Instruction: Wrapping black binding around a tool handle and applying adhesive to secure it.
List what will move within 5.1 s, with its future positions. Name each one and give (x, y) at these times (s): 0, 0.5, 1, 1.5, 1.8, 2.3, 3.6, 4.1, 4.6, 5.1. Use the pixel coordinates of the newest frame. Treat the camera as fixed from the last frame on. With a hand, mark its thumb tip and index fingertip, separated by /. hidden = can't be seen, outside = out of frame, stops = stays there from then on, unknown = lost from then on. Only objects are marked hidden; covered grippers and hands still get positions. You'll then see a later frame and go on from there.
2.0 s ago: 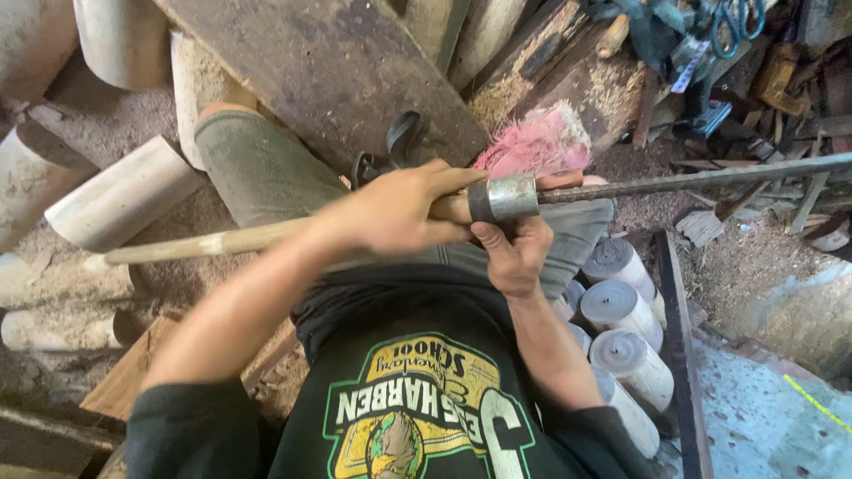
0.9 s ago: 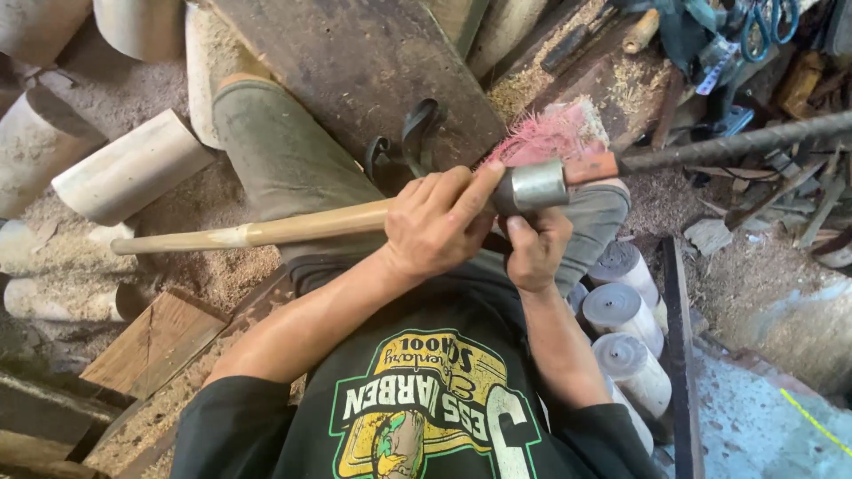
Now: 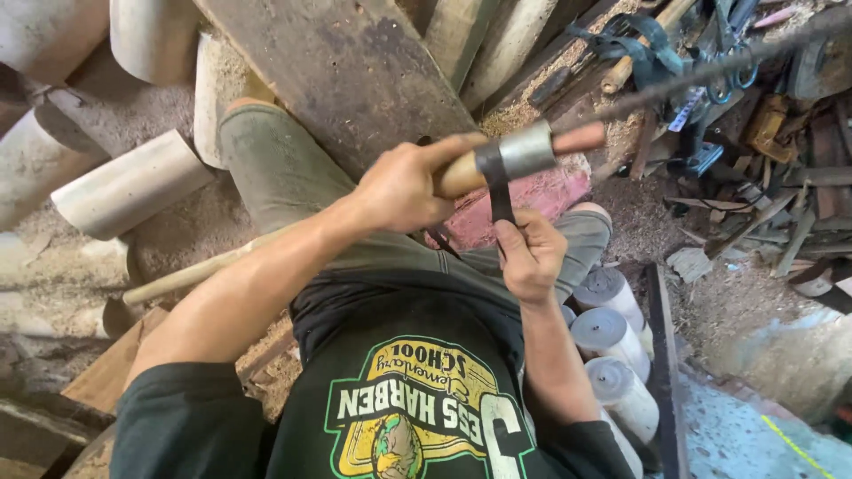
long wooden-handled tool with metal rod: (458, 176) (469, 192) (454, 216) (469, 194) (475, 196) (466, 178) (464, 183) (464, 185) (471, 201) (475, 213)
black rubber binding strip: (494, 173) (503, 192) (489, 216) (514, 192) (513, 194) (501, 174) (510, 177) (508, 184) (520, 196) (516, 209)
left hand: (452, 203)/(486, 135) (451, 194)/(467, 149) (455, 241)/(453, 199) (477, 187)/(476, 172) (478, 222)/(480, 172) (457, 203)/(466, 175) (448, 204)/(466, 174) (441, 210)/(464, 178) (470, 208)/(471, 170) (469, 239)/(513, 187)
right hand: (504, 225)/(500, 224) (499, 230)/(492, 235) (497, 246)/(490, 244) (510, 218)/(504, 202) (500, 205)/(508, 193) (493, 201)/(490, 206) (494, 203)/(488, 200) (500, 215)/(493, 206) (505, 209)/(497, 207) (501, 230)/(500, 219)

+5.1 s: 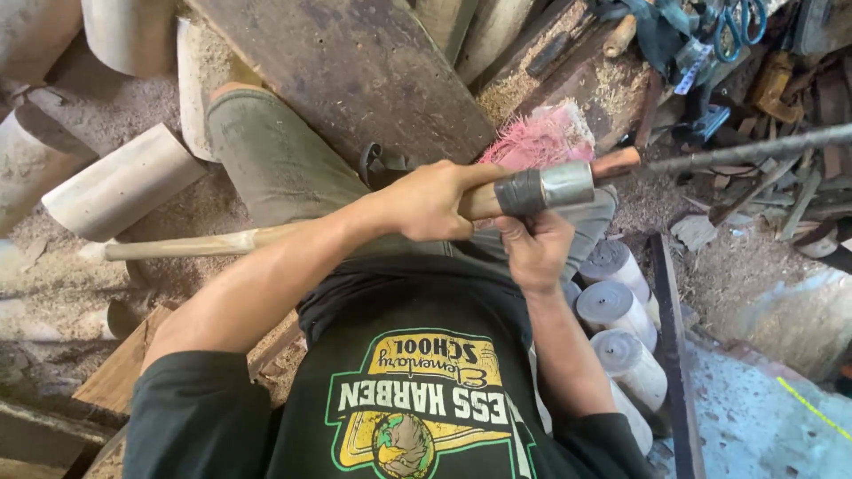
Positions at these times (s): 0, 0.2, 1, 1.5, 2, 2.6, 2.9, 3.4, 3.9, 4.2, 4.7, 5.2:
long wooden-handled tool with metal rod: (477, 202) (471, 188) (469, 207) (479, 189) (486, 187) (489, 215) (481, 199) (495, 176) (499, 185) (496, 204) (489, 178) (488, 198)
black rubber binding strip: (519, 196) (512, 179) (524, 196) (536, 179) (537, 175) (544, 201) (533, 184) (542, 169) (554, 178) (555, 200) (548, 169) (554, 186)
left hand: (471, 229)/(515, 173) (463, 220)/(499, 164) (444, 238)/(489, 168) (464, 228)/(517, 168) (474, 213)/(509, 149) (476, 252)/(513, 167) (456, 246)/(502, 211) (470, 193)/(499, 150) (501, 204)/(501, 153) (490, 230)/(497, 184) (472, 217)/(506, 169) (486, 200)/(506, 158)
right hand: (503, 218)/(502, 205) (508, 212)/(503, 218) (499, 218)/(503, 201) (518, 212)/(510, 211) (514, 211)/(508, 214) (506, 226)/(510, 214) (520, 222)/(514, 223) (525, 216)/(518, 215) (520, 209)/(516, 203) (513, 219)/(520, 206) (520, 214)/(512, 211) (522, 217)/(515, 201)

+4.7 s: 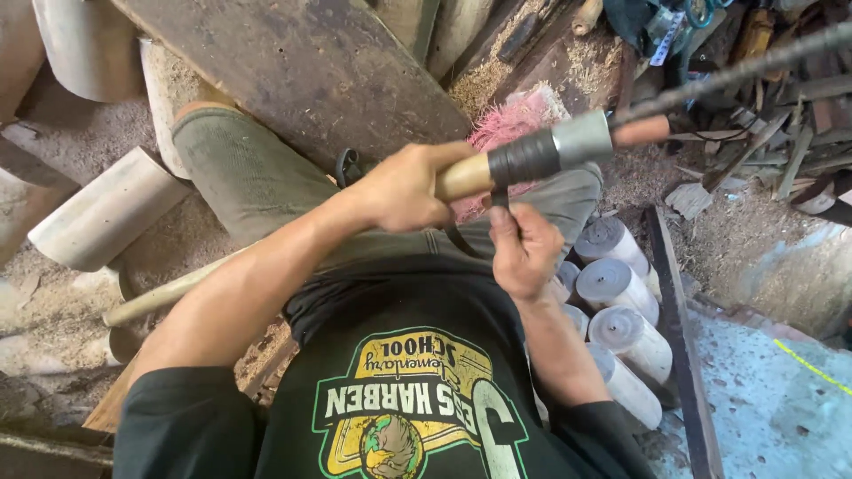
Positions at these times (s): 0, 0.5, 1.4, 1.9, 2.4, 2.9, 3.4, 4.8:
long wooden-handled tool with metal rod: (462, 177) (463, 196) (448, 189) (455, 201) (447, 192) (452, 202) (458, 205) (388, 133)
black rubber binding strip: (522, 161) (530, 178) (515, 171) (520, 183) (506, 170) (519, 184) (522, 182) (458, 105)
left hand: (449, 218)/(478, 166) (462, 199)/(476, 156) (429, 220)/(457, 169) (456, 225)/(454, 173) (443, 220)/(475, 170) (457, 207)/(473, 166) (460, 218)/(475, 179) (411, 147)/(409, 110)
right hand: (498, 209)/(491, 206) (500, 212)/(493, 197) (495, 209)/(489, 212) (475, 206)/(478, 191) (474, 205)/(471, 208) (479, 223)/(483, 209) (486, 217)/(484, 200) (432, 134)/(431, 149)

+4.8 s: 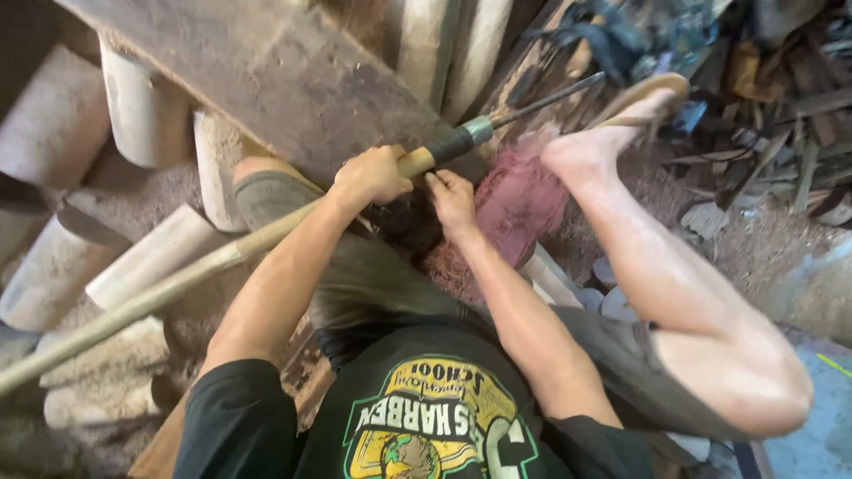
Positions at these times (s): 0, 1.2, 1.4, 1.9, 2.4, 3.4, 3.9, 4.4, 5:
long wooden-handled tool with metal rod: (386, 177) (377, 196) (377, 197) (380, 202) (413, 193) (405, 181) (375, 195) (376, 195) (373, 204)
black rubber binding strip: (449, 148) (445, 163) (449, 169) (454, 169) (470, 165) (485, 149) (450, 166) (448, 167) (442, 170)
left hand: (407, 187)/(404, 156) (403, 205)/(397, 163) (397, 189)/(403, 154) (402, 191)/(407, 159) (416, 218)/(444, 180) (428, 190)/(443, 143) (395, 188)/(394, 179) (409, 196)/(396, 178) (400, 203)/(396, 181)
right hand: (428, 175)/(427, 188) (430, 193)/(428, 196) (432, 198)/(433, 206) (440, 201)/(434, 203) (445, 187)/(444, 191) (459, 208)/(463, 215) (433, 218)/(430, 229) (435, 222)/(433, 235) (455, 253)/(455, 262)

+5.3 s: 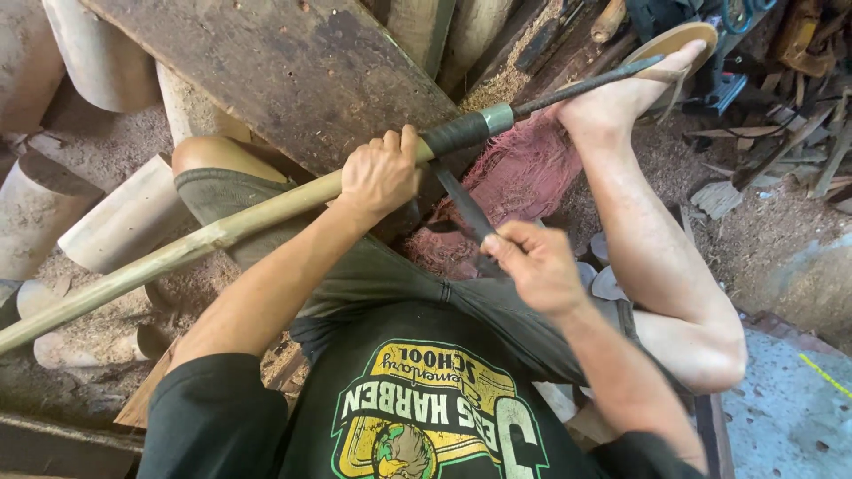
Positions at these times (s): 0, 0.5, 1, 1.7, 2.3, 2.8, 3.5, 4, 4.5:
long wooden-handled tool with metal rod: (373, 173) (376, 175) (376, 175) (381, 169) (392, 147) (389, 161) (379, 164) (370, 174) (375, 171)
black rubber binding strip: (453, 138) (447, 141) (452, 133) (464, 139) (479, 106) (474, 130) (466, 122) (454, 126) (442, 131)
left hand: (405, 160)/(403, 129) (429, 171)/(407, 138) (415, 158)/(412, 131) (429, 159)/(426, 128) (425, 151)/(428, 133) (420, 179)/(434, 124) (406, 170)/(419, 129) (404, 165)/(420, 126) (400, 175)/(435, 126)
right hand: (491, 240)/(487, 250) (569, 217)/(605, 221) outside (467, 207)/(461, 189) (422, 162)/(419, 167) (441, 177)/(444, 196) (546, 338)/(558, 352) unknown

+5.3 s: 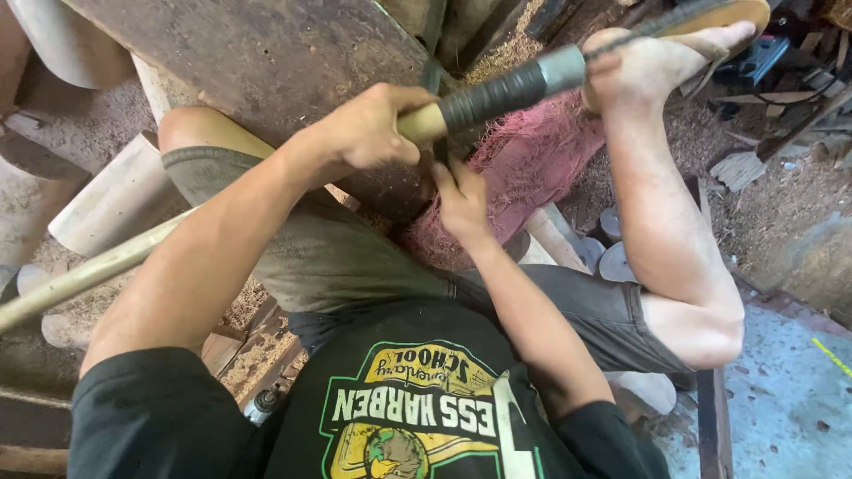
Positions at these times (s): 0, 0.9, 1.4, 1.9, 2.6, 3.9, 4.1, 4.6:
long wooden-handled tool with metal rod: (386, 138) (386, 143) (378, 158) (384, 158) (395, 148) (381, 146) (379, 147) (381, 154)
black rubber binding strip: (490, 97) (477, 119) (486, 113) (471, 122) (490, 113) (484, 97) (481, 93) (467, 115)
left hand: (411, 157)/(440, 117) (422, 146)/(417, 120) (416, 150)/(437, 95) (421, 150)/(438, 105) (428, 162)/(436, 136) (425, 129)/(421, 111) (426, 129)/(431, 96) (422, 141)/(436, 96)
right hand: (433, 166)/(428, 162) (575, 213)/(595, 221) outside unknown

